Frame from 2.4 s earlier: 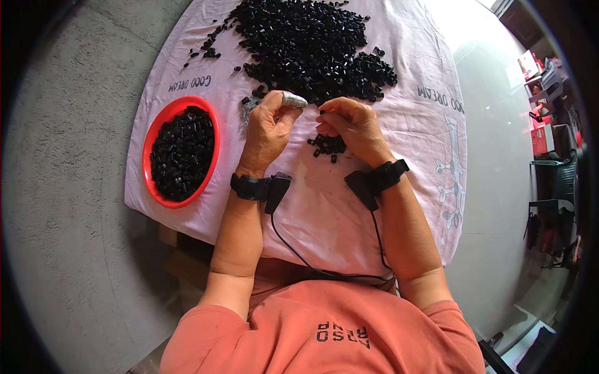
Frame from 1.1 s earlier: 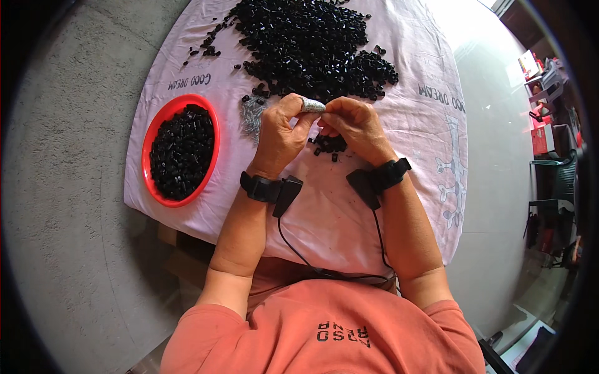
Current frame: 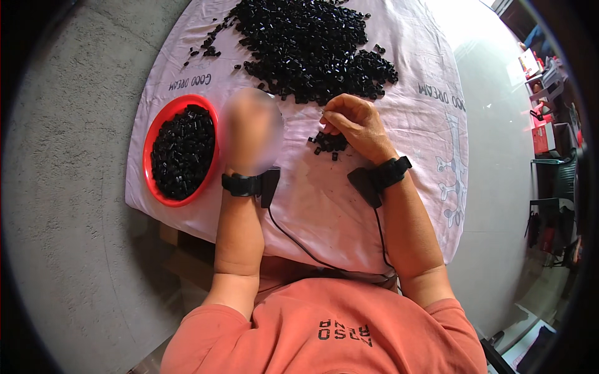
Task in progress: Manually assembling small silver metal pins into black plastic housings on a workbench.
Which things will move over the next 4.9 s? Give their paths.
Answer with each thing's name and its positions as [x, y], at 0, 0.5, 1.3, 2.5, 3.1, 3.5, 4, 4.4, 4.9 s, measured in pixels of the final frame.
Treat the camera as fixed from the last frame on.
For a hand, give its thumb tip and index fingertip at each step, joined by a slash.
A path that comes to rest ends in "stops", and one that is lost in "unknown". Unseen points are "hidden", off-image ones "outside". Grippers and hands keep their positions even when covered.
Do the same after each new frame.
black plastic housing: hidden hidden [303, 107] [317, 109] stops
left hand: [270, 105]/[269, 99] [276, 115]/[273, 109] [300, 106]/[302, 102] [315, 111]/[316, 104] [314, 109]/[314, 105] [314, 108]/[315, 104] [317, 109]/[317, 106] [321, 119]/[321, 101] [320, 117]/[315, 102]

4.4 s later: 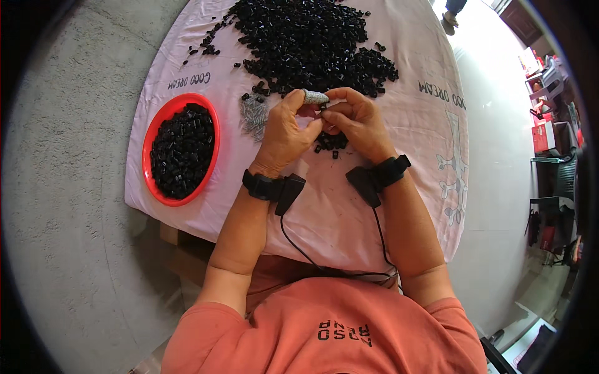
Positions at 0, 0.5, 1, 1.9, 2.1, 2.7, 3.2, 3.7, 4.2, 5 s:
black plastic housing: [323, 107] [320, 106] [320, 109] [322, 102] [338, 121] hidden hidden hidden hidden hidden
left hand: [321, 117]/[321, 100] [320, 115]/[315, 100] [317, 116]/[317, 102] [320, 110]/[319, 95] [334, 127]/[336, 109] [214, 126]/[206, 121] [195, 135]/[185, 131] [260, 98]/[269, 88] [264, 101]/[273, 91] [285, 106]/[283, 95]
right hand: [325, 112]/[323, 98] [327, 111]/[320, 95] [326, 114]/[320, 97] [348, 94]/[342, 84] [345, 94]/[338, 86] [338, 98]/[332, 90] [338, 99]/[332, 93] [325, 133]/[320, 118] [323, 136]/[320, 126] [326, 141]/[322, 130]

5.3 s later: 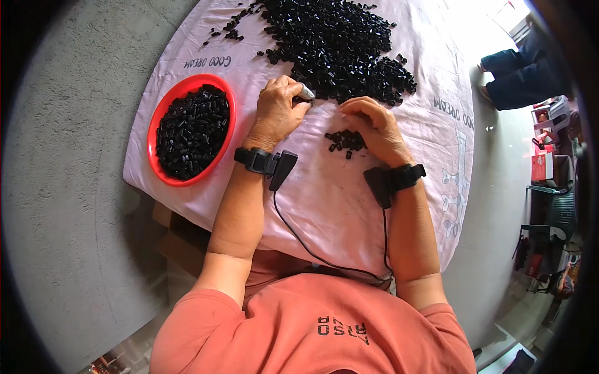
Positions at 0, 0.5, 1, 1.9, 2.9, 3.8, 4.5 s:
small black plastic insert: hidden hidden hidden hidden [341, 127] [341, 103] [356, 100]
left hand: [305, 103]/[306, 95] [306, 101]/[309, 92] [309, 100]/[313, 94] [327, 109]/[322, 102] [308, 110]/[307, 102] [323, 103]/[323, 99] [296, 97]/[298, 89]
right hand: [348, 119]/[344, 113] [340, 140]/[338, 130] [341, 128]/[340, 123] [344, 118]/[344, 108] [344, 131]/[343, 124] [343, 115]/[342, 103] [359, 102]/[354, 97]

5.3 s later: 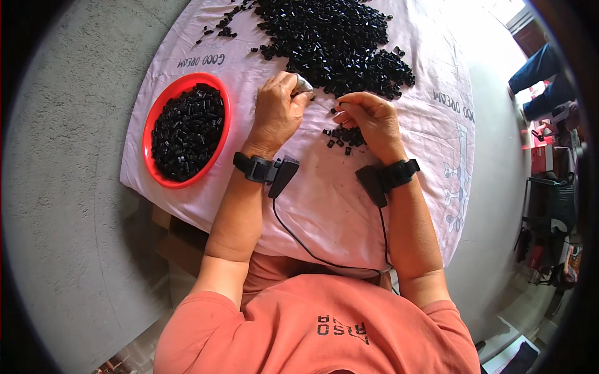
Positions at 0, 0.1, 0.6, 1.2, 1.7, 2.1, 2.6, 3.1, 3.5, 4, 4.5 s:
small black plastic insert: [339, 103] [339, 104] [337, 105] [339, 104] [341, 105] [338, 104] [339, 104] [340, 101] [343, 99] [364, 88] [358, 89]
silver metal pin: [314, 93] [329, 95] [335, 101] [338, 102] [340, 103] [337, 101] [338, 101] [339, 99] [342, 96] [364, 84] [358, 86]
left hand: [308, 98]/[304, 94] [319, 95]/[317, 92] [329, 98]/[327, 95] [334, 100]/[331, 97] [334, 101]/[333, 98] [331, 99]/[330, 97] [331, 99]/[329, 97] [294, 85]/[296, 79] [306, 97]/[306, 90] [330, 111]/[330, 107] [325, 106]/[327, 101]
right hand: [345, 105]/[338, 101] [344, 106]/[336, 102] [341, 107]/[334, 104] [341, 106]/[336, 105] [341, 107]/[336, 106] [342, 107]/[335, 103] [341, 107]/[334, 104] [343, 103]/[337, 103] [347, 100]/[340, 98] [367, 89]/[360, 86] [361, 91]/[355, 89]

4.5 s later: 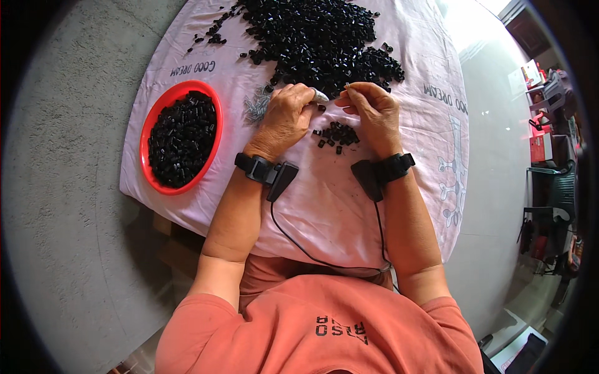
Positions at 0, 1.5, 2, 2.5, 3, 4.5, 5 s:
small black plastic insert: [347, 88] [330, 101] stops
silver metal pin: [347, 85] [331, 98] hidden hidden hidden hidden hidden
left hand: [315, 107]/[317, 102] [323, 98]/[325, 93] stops
right hand: [350, 90]/[345, 88] [333, 103]/[328, 102] [333, 102]/[332, 101] [334, 102]/[333, 96] stops

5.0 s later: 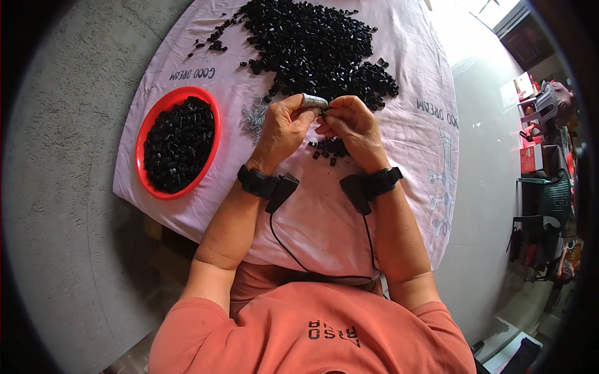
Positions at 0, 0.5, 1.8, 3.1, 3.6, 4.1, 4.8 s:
left hand: [316, 110]/[321, 106] [315, 108]/[321, 107] [320, 120]/[321, 105] [323, 120]/[323, 107] [329, 119]/[328, 108] [327, 116]/[326, 106] [216, 110]/[210, 110]
right hand: [328, 118]/[329, 104] [326, 116]/[327, 105] [329, 116]/[329, 98] [324, 115]/[320, 101] [327, 119]/[327, 103] [325, 120]/[325, 101] [322, 144]/[324, 133]

